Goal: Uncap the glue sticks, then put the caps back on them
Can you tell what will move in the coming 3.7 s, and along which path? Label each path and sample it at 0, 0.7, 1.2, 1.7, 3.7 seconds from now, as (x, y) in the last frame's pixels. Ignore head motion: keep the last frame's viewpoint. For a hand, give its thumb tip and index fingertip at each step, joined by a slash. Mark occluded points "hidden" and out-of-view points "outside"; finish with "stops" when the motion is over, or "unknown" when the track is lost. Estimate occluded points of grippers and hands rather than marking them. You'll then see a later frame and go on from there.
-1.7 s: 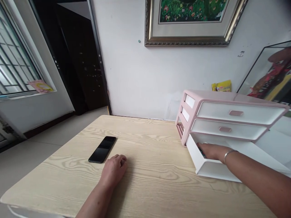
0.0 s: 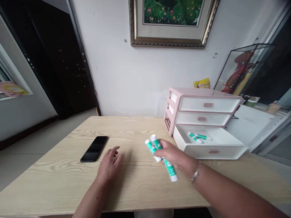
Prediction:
green and white glue stick: (153, 150) (127, 163) (125, 166) hidden (121, 166)
green and white glue stick: (156, 144) (134, 153) (131, 161) (129, 162) (125, 162)
green and white glue stick: (170, 170) (148, 172) (150, 174) (134, 160) (131, 161)
left hand: (122, 154)/(121, 147) (134, 167)/(132, 148) (127, 169)/(133, 151) (135, 170)/(135, 148) (128, 166)/(132, 155)
right hand: (152, 156)/(150, 149) (131, 158)/(132, 157) (135, 153)/(135, 151) (131, 144)/(132, 139) (193, 150)/(183, 139)

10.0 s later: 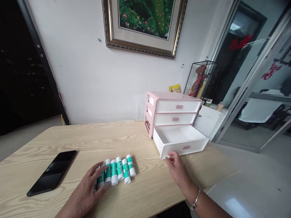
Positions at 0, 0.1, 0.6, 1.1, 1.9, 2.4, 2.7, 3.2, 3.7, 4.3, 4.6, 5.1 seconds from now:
white drawer with pink handle: (181, 142) (181, 142) (173, 133) stops
green and white glue stick: (96, 182) (96, 182) (96, 182) (96, 182) (96, 182) (103, 175) (103, 171) (98, 156) (120, 163) (128, 169) (127, 163) (131, 166)
left hand: (105, 181)/(108, 167) (105, 182)/(109, 167) (104, 181)/(108, 166) (108, 180)/(111, 164) (110, 162)/(112, 153) (100, 169)/(99, 170) (104, 170)/(101, 173) (101, 155)/(102, 153) (126, 164)/(126, 159) (131, 171)/(132, 176) (125, 169)/(125, 162) (128, 172)/(128, 164)
right hand: (168, 157)/(168, 154) (172, 154)/(172, 152) (165, 139)/(164, 136) unknown

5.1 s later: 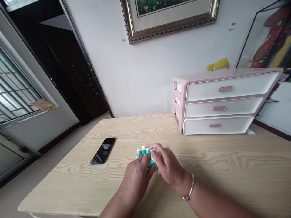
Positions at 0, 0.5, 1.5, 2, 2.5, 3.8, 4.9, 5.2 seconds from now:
green and white glue stick: (151, 161) (135, 173) (119, 155) stops
green and white glue stick: (139, 154) (139, 154) (139, 154) (136, 157) (133, 156) (148, 169) (139, 180) (128, 157)
white glue stick cap: hidden (172, 142) (165, 145) (174, 142) hidden (178, 148) stops
white glue stick cap: hidden hidden hidden hidden hidden hidden (165, 150) (170, 133)
left hand: (154, 165)/(154, 157) (141, 168)/(141, 174) (135, 157)/(133, 153) (137, 160)/(136, 158) (135, 159)/(134, 153) (154, 171)/(152, 165) (146, 179)/(144, 187) (130, 157)/(128, 154)
right hand: (152, 151)/(149, 151) (172, 137)/(167, 138) (166, 137)/(161, 140) (175, 142)/(175, 141) (162, 138)/(160, 141) (153, 153)/(148, 156) (165, 143)/(162, 145) (171, 133)/(169, 131)

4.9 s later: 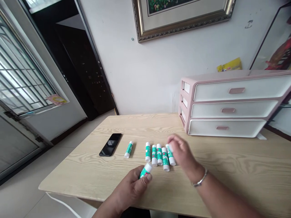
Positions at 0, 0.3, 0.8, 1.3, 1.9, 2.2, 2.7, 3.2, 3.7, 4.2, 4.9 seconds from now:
green and white glue stick: (145, 172) (135, 151) (134, 147) (133, 149) (133, 150) stops
green and white glue stick: (148, 152) (148, 152) (148, 152) (148, 152) (148, 152) (148, 149) (148, 150) (147, 150) (147, 150) (148, 150) (155, 171)
white glue stick cap: (170, 147) (176, 132) (181, 138) (180, 139) (180, 141) (177, 139) (179, 141) (179, 139) (179, 143) hidden hidden
left hand: (151, 171)/(149, 180) (136, 152)/(134, 149) (134, 150)/(131, 147) (134, 149)/(132, 146) (147, 151)/(144, 149) (148, 153)/(146, 149) (145, 155)/(145, 151) (146, 155)/(146, 150) (146, 155)/(146, 151) (149, 155)/(148, 152) (153, 165)/(157, 175)
right hand: (171, 140)/(167, 142) (177, 131)/(175, 130) (179, 138)/(180, 137) (178, 139)/(177, 135) (181, 143)/(176, 141) (176, 141)/(174, 139) (178, 143)/(175, 140) (178, 141)/(174, 138) (181, 145)/(178, 144) (163, 140)/(161, 142) unknown

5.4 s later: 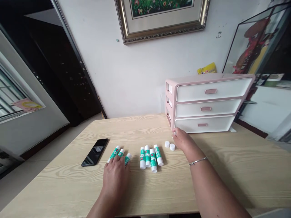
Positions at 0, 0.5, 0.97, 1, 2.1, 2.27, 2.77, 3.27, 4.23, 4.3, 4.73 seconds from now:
green and white glue stick: (127, 159) (123, 157) (122, 163) stops
green and white glue stick: (142, 158) (142, 158) (142, 154) (142, 154) (147, 155) (146, 155) (147, 161) (140, 168) (129, 165) (128, 165) (124, 164)
green and white glue stick: (148, 156) (148, 156) (148, 156) (148, 156) (148, 156) (148, 156) (148, 156) (148, 156) (148, 156) (148, 156) (153, 153)
white glue stick cap: (174, 133) (171, 139) hidden hidden (171, 142) (171, 142) (171, 142) (171, 142) (171, 142) (171, 142) hidden
white glue stick cap: hidden hidden hidden hidden hidden hidden hidden (174, 130) (175, 141) (175, 145) hidden
left hand: (127, 161)/(126, 159) (123, 159)/(121, 156) (144, 159)/(141, 155) (144, 159)/(141, 155) (151, 157)/(149, 150) (151, 157)/(149, 150) (151, 161)/(150, 160) (146, 169)/(143, 169) unknown
right hand: (173, 135)/(172, 132) (170, 139)/(170, 141) (164, 134)/(163, 135) (164, 134)/(162, 136) (150, 140)/(148, 145) (147, 143)/(144, 150) (146, 149)/(143, 152) (166, 132)/(166, 128) (175, 142)/(172, 139) (175, 139)/(172, 137) (168, 135)/(164, 135)

